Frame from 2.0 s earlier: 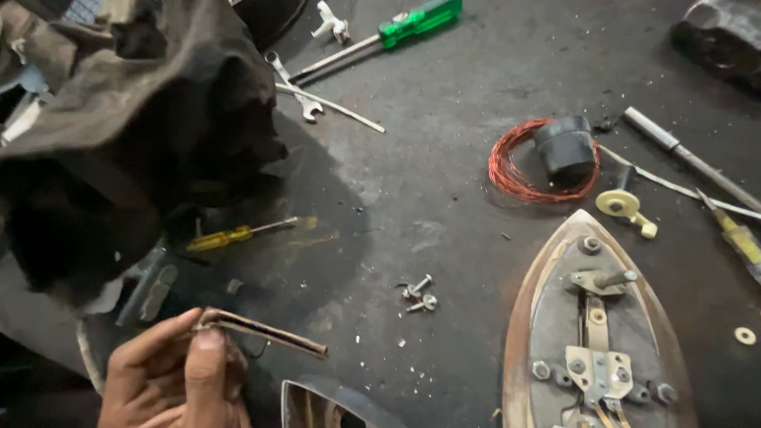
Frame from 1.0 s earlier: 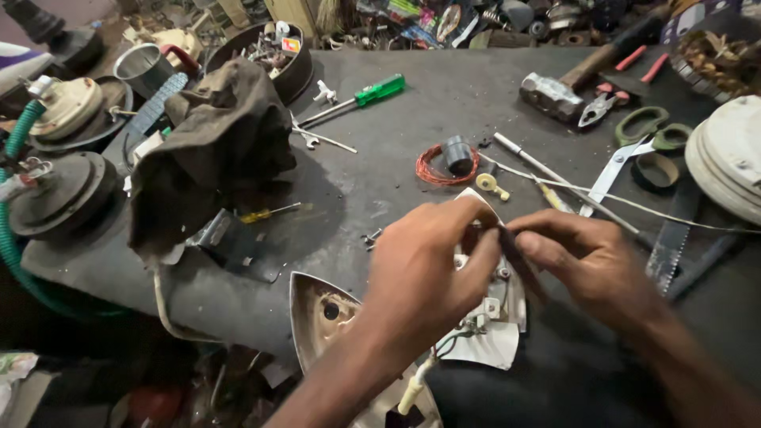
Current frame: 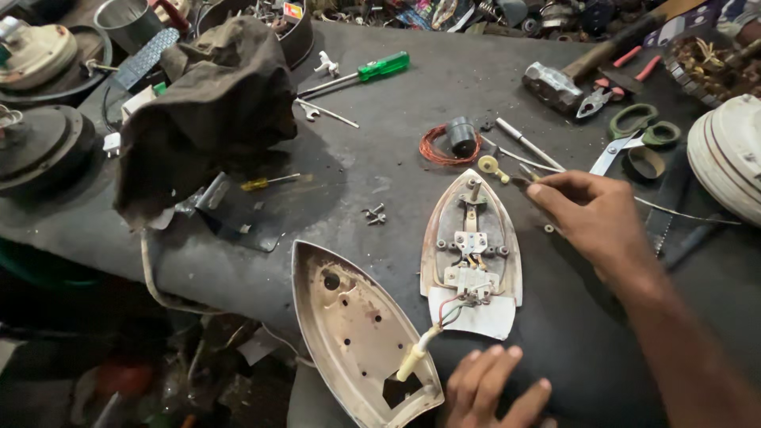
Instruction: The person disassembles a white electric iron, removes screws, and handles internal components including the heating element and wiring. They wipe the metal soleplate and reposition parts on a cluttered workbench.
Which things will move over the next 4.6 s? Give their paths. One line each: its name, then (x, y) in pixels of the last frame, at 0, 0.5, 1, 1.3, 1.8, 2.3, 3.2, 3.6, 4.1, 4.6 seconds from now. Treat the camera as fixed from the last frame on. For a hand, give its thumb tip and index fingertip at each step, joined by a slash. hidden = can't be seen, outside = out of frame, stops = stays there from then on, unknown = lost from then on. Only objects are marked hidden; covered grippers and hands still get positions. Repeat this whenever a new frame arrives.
flat folded brown strip: (530, 193) (512, 197) (511, 216) (508, 216) (516, 209) (525, 202) (523, 193) (515, 209) (517, 205) (517, 214)
left hand: (547, 416)/(536, 386) (533, 385)/(535, 371) (531, 389)/(534, 366) (534, 388)/(538, 368) (533, 377)/(535, 367) (531, 379)/(536, 368) (535, 393)/(536, 367) (532, 383)/(535, 367) (536, 388)/(538, 367) (529, 378)/(540, 369)
right hand: (535, 191)/(536, 188) (511, 191)/(516, 189) (509, 200)/(506, 197) (501, 208)/(503, 195) (512, 199)/(508, 172) (522, 194)/(514, 172) (522, 195)/(516, 175) (511, 211)/(503, 198) (512, 212)/(507, 201) (508, 216)/(506, 204)

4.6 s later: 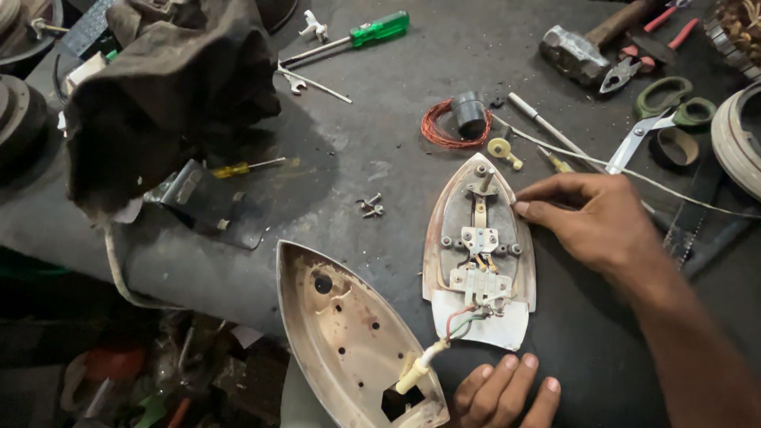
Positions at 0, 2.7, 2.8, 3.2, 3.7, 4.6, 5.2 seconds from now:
flat folded brown strip: (533, 202) (614, 169) (613, 168) (578, 155) (532, 154) (524, 159) (503, 180)
right hand: (522, 204)/(520, 190) (576, 161)/(583, 144) (573, 162)/(580, 149) (553, 160)/(557, 141) (537, 164)/(534, 136) (545, 174)/(567, 123) (550, 176)/(550, 147)

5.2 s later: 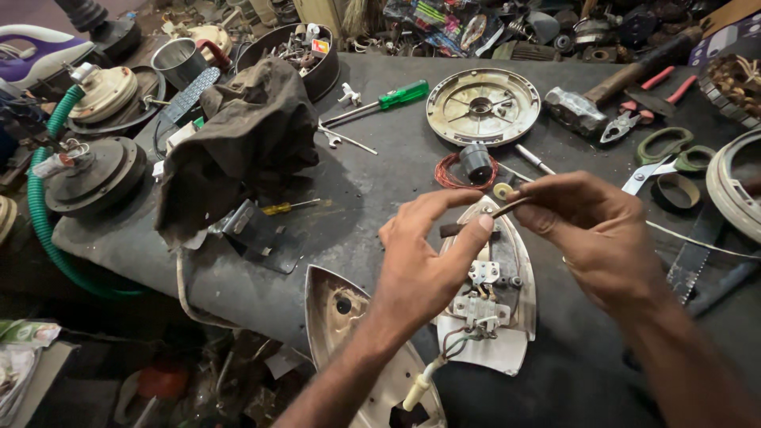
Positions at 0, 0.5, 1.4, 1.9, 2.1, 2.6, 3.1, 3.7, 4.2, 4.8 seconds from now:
flat folded brown strip: (485, 218) (483, 221) (497, 226) (485, 202) (481, 214) (483, 213) (477, 219) (481, 226) (487, 233) (497, 226)
left hand: (484, 227)/(476, 202) (495, 238)/(482, 209) (474, 242)/(476, 235) (481, 223)/(466, 208) (474, 222)/(463, 208) (478, 232)/(459, 198) (476, 232)/(471, 201) (478, 234)/(479, 204) (476, 234)/(469, 196) (456, 218)/(467, 207)
right hand: (527, 215)/(526, 193) (529, 220)/(522, 192) (523, 227)/(510, 210) (518, 235)/(508, 205) (514, 248)/(501, 216) (511, 227)/(508, 210) (502, 240)/(494, 214) (499, 249)/(488, 231) (504, 236)/(496, 233) (512, 233)/(511, 216)

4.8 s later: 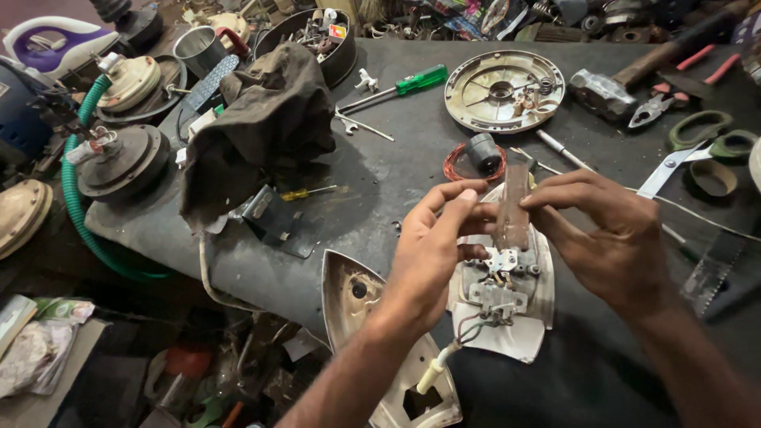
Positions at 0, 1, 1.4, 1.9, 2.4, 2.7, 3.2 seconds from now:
flat folded brown strip: (514, 208) (497, 217) (494, 216) (500, 215) (500, 221) (501, 224) (515, 222)
left hand: (471, 200)/(483, 189) (479, 205)/(496, 202) (480, 204)/(495, 200) (488, 208)/(479, 189) (486, 204)/(497, 199) (483, 203)/(496, 198) (492, 214)/(505, 208)
right hand: (529, 216)/(528, 198) (521, 218)/(518, 188) (511, 221)/(499, 189) (517, 217)/(504, 187) (507, 224)/(499, 180) (514, 222)/(504, 188) (529, 214)/(514, 200)

